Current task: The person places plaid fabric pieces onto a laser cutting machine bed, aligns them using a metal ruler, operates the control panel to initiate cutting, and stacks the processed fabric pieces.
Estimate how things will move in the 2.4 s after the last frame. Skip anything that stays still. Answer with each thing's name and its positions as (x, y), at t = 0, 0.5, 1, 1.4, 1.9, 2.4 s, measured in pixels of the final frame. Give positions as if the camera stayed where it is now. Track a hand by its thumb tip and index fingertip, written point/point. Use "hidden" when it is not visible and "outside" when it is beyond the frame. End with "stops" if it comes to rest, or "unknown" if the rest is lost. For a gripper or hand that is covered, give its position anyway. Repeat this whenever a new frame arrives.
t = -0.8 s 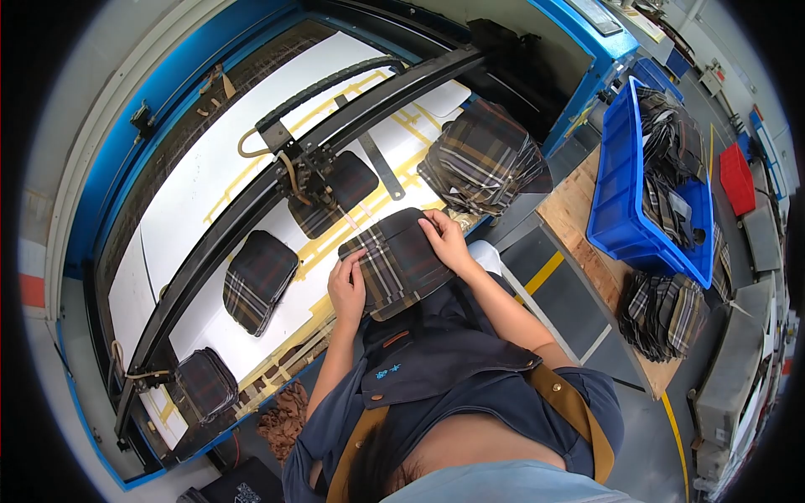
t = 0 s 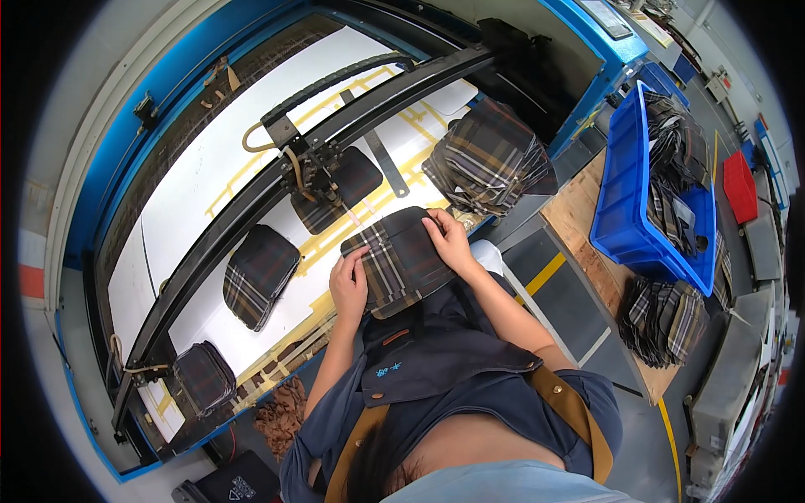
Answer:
left hand: (357, 259)/(364, 250) (357, 259)/(363, 250) (357, 259)/(364, 250) (358, 258)/(364, 250) (308, 229)/(298, 220) (295, 216)/(295, 201)

